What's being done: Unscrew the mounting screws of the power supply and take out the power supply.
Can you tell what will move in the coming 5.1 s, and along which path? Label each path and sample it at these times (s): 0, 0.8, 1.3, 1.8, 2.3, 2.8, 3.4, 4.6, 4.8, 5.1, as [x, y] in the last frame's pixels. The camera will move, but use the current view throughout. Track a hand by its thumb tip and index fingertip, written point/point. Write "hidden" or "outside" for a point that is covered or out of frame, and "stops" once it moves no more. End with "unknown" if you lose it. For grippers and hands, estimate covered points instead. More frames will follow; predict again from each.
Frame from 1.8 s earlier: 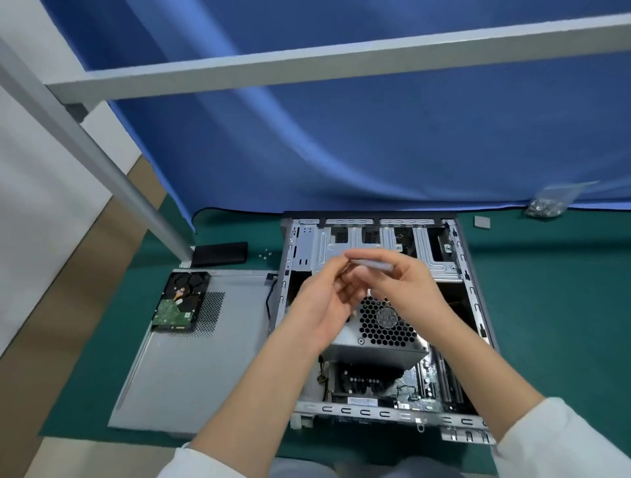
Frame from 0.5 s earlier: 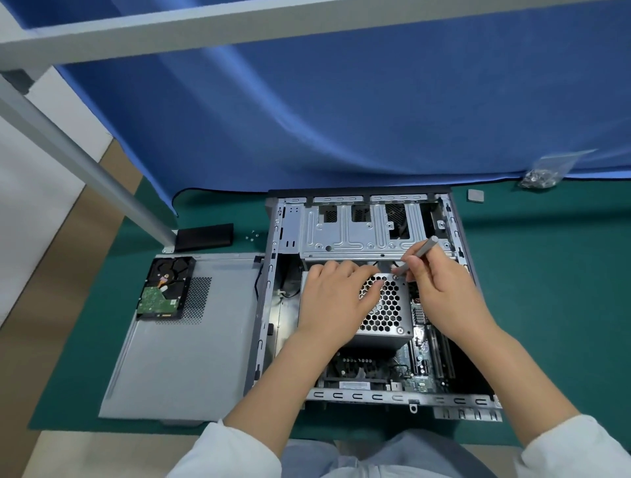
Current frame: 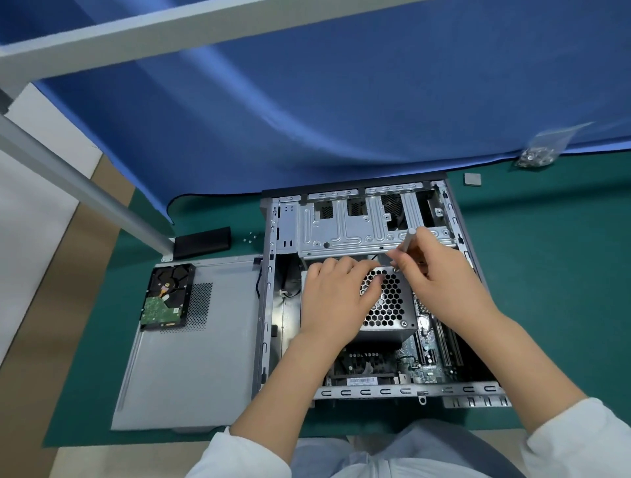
slim gray screwdriver: [404, 246] [400, 247] [409, 244] [408, 239] [406, 238] [408, 238] [411, 228] [397, 234] [392, 210] [329, 197]
left hand: [377, 272]/[373, 259] [377, 272]/[372, 262] [378, 273]/[372, 261] [377, 273]/[372, 262] [376, 273]/[371, 262] [379, 273]/[372, 258] [394, 272]/[393, 262] [393, 266]/[392, 262] [381, 249]/[379, 243] [306, 225]/[304, 224]
right hand: [390, 252]/[400, 257] [394, 252]/[399, 257] [385, 243]/[395, 262] [391, 246]/[396, 252] [391, 238]/[398, 239] [377, 235]/[397, 243] [398, 224]/[401, 223] [386, 242]/[379, 230] [374, 213]/[373, 221] [310, 196]/[304, 213]

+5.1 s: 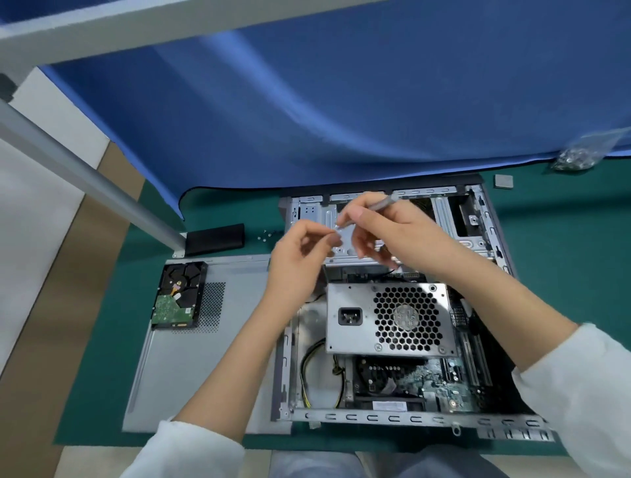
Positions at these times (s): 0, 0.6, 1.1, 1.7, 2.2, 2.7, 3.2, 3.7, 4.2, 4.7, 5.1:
slim gray screwdriver: [369, 210] [323, 215] [324, 219] [381, 221] [416, 268] [406, 270] [395, 274] [379, 265] [383, 255] [380, 257] [387, 260]
left hand: [336, 236]/[335, 235] [262, 240]/[265, 239] [270, 245]/[269, 242] [287, 247]/[297, 240] [360, 272]/[369, 274] [359, 271]/[367, 277] [374, 294]/[390, 282] [376, 280]/[387, 278] [381, 279]/[394, 273] [382, 282]/[388, 277] [389, 282]/[395, 272]
right hand: [347, 208]/[339, 226] [318, 233]/[318, 223] [327, 227]/[319, 224] [357, 217]/[347, 228] [396, 259]/[396, 280] [388, 270]/[387, 280] [375, 280]/[382, 281] [371, 274]/[373, 278] [376, 263]/[376, 269] [363, 268]/[381, 272] [364, 264]/[370, 272]

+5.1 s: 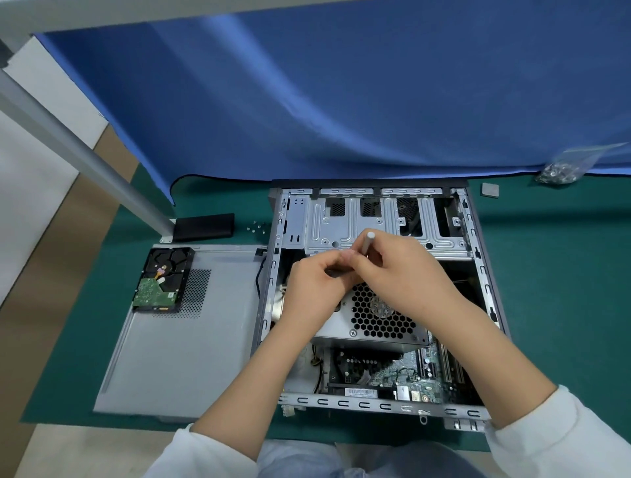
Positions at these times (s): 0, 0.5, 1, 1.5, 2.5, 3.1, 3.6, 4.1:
slim gray screwdriver: [366, 246] [368, 247] [364, 243] [357, 248] [362, 249] [371, 247] [340, 206] hidden
left hand: [366, 268]/[372, 259] [357, 270]/[365, 263] [362, 270]/[367, 262] [354, 273]/[360, 275] [348, 276]/[352, 273] [354, 274]/[359, 268] [278, 231]/[281, 232] [243, 231]/[247, 229]
right hand: [343, 249]/[349, 258] [335, 249]/[355, 260] [333, 246]/[352, 253] [338, 254]/[348, 259] [341, 256]/[347, 263] [348, 249]/[341, 249] [301, 195]/[298, 214] [294, 234]/[302, 230]

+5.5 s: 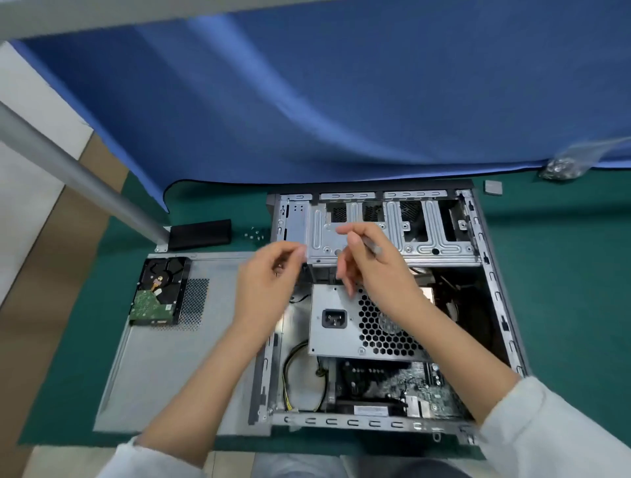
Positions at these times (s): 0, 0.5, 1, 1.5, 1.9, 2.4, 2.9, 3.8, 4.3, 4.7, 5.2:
slim gray screwdriver: [370, 244] [389, 276] [393, 307] [392, 311] [364, 304] [379, 321] [388, 321] hidden hidden hidden hidden
left hand: [303, 251]/[308, 248] [337, 277]/[347, 277] [340, 272]/[348, 271] [339, 271]/[348, 272] [344, 280]/[352, 284] [346, 305]/[360, 284] [352, 312]/[367, 295] [380, 345]/[381, 335] stops
right hand: [347, 231]/[333, 232] [372, 261]/[370, 275] [374, 275]/[397, 306] [368, 293]/[392, 322] [341, 312]/[359, 320] [353, 337]/[369, 350] [367, 338]/[371, 342] [375, 328]/[380, 334] [356, 329]/[355, 326] [356, 318]/[356, 314] [358, 323]/[355, 318]

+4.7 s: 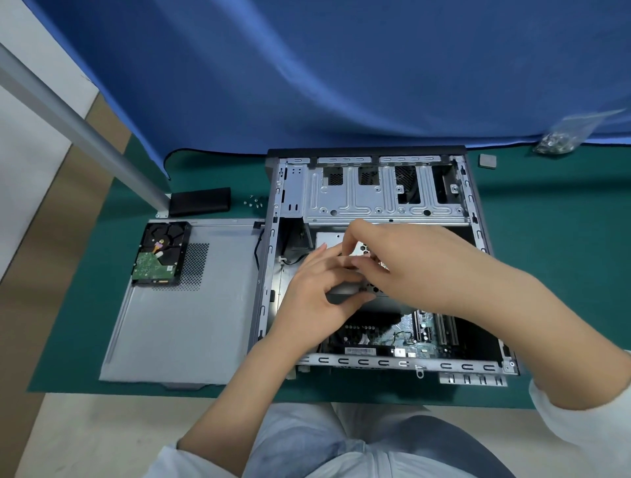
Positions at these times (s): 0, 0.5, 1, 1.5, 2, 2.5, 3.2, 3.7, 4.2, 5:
slim gray screwdriver: hidden hidden hidden hidden hidden [371, 256] [381, 219] [325, 202] [318, 196] [292, 166]
left hand: [374, 289]/[370, 285] [373, 287]/[369, 279] [374, 291]/[368, 284] [374, 287]/[369, 278] [375, 291]/[370, 282] [373, 289]/[367, 282] [344, 248]/[341, 244] [294, 211]/[276, 205] [282, 205]/[289, 206] [239, 203]/[246, 203]
right hand: [348, 254]/[348, 252] [350, 258]/[347, 256] [344, 252]/[345, 250] [356, 265]/[344, 258] [343, 249]/[351, 256] [341, 256]/[347, 269] [362, 200]/[341, 223] [293, 214]/[283, 216] [286, 200]/[280, 200] [278, 196]/[283, 189]

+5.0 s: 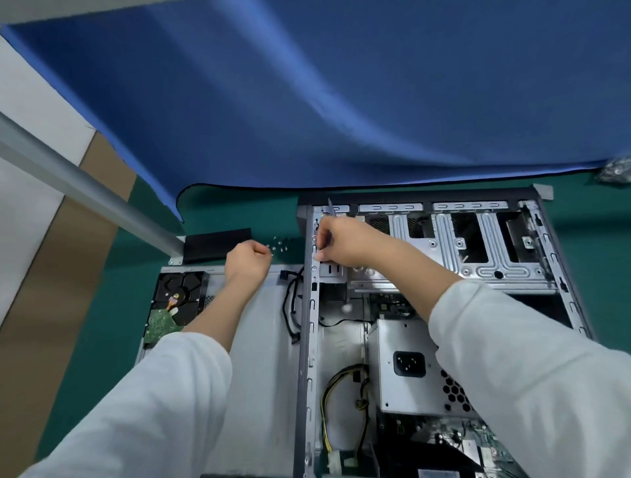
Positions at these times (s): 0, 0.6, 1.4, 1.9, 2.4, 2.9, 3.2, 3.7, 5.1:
slim gray screwdriver: [330, 219] [331, 222] [440, 272] [561, 344] [492, 294] [482, 272] [512, 275] [519, 313] [463, 294]
silver power supply with honeycomb fan grille: [448, 369] [448, 369] [448, 369] [450, 368] [409, 338] [400, 323] [401, 322] [394, 319] [403, 329]
left hand: [263, 253]/[271, 253] [270, 251]/[276, 247] [327, 278]/[334, 274] [479, 447]/[442, 310] [431, 390]/[404, 287] [426, 371]/[393, 269] [480, 371]/[428, 269] [470, 360]/[425, 261] [463, 328]/[483, 324]
right hand: [313, 255]/[319, 246] [313, 256]/[322, 248] [405, 263]/[398, 275] [529, 304]/[493, 316] [464, 264]/[436, 282] [453, 242]/[424, 255] [480, 259]/[470, 269] [512, 299]/[489, 315] [441, 314]/[459, 306]

